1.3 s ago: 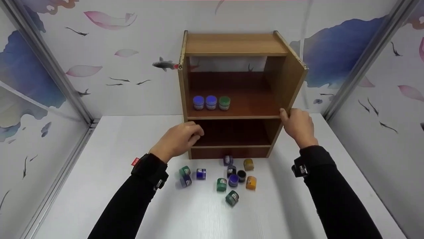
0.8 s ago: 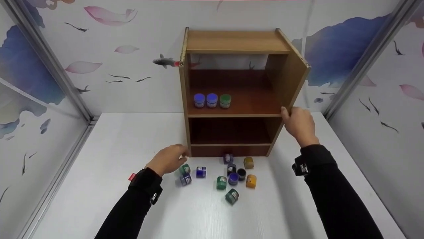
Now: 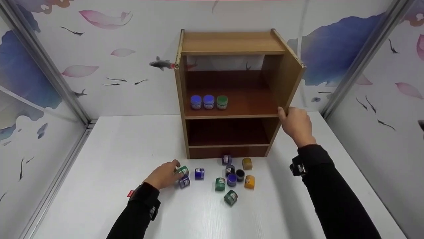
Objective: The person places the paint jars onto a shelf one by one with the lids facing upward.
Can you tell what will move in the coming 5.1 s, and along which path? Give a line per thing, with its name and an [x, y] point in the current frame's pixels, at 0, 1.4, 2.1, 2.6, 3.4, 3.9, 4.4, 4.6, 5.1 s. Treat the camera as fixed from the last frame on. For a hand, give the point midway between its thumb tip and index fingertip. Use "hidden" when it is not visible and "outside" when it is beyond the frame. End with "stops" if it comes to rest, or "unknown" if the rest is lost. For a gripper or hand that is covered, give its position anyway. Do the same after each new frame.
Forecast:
bright green paint jar: [183, 171] [183, 170] [185, 169] [185, 168] [185, 166] [184, 164] [185, 163] stops
left hand: [186, 172] [187, 171] [188, 167] [191, 165] [191, 164] [190, 161] [191, 159] [190, 158] [192, 156]

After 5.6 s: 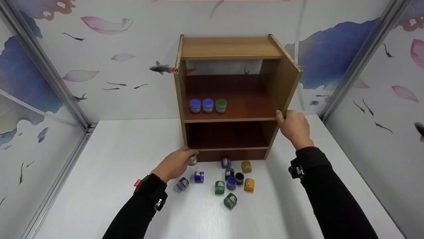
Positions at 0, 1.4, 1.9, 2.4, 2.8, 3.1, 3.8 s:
bright green paint jar: [192, 159] [221, 143] [229, 134] [234, 116] [235, 107] stops
left hand: [199, 156] [228, 142] [236, 132] [240, 114] [241, 105] stops

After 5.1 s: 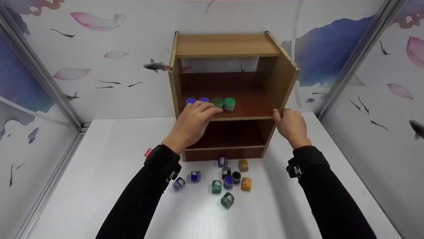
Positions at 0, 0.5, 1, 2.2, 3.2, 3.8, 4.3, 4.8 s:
left hand: [220, 115] [206, 140] [197, 155] [188, 182] [187, 184] [188, 181] [188, 179] [189, 178]

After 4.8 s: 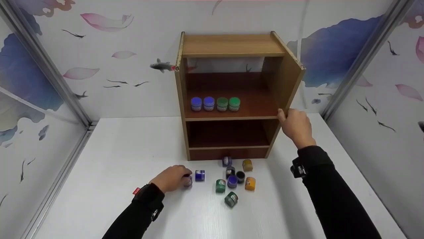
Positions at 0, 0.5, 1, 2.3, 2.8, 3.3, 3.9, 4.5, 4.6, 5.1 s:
purple paint jar: [187, 180] [189, 176] [197, 170] [222, 156] [233, 152] [245, 142] [252, 114] [253, 104] stops
left hand: [194, 176] [196, 173] [205, 168] [229, 154] [241, 152] [252, 141] [257, 113] [255, 104] stops

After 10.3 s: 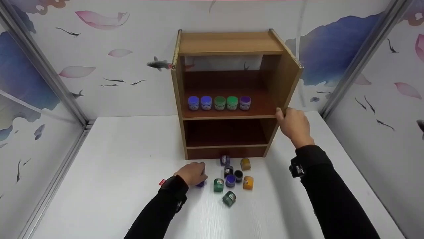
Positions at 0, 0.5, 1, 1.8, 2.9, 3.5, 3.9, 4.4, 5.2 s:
blue-violet paint jar: [200, 183] [200, 182] [201, 183] [201, 183] [206, 170] [211, 165] [216, 163] [220, 159] [236, 146]
left hand: [207, 176] [207, 180] [209, 181] [208, 180] [214, 168] [220, 162] [223, 160] [227, 157] [244, 145]

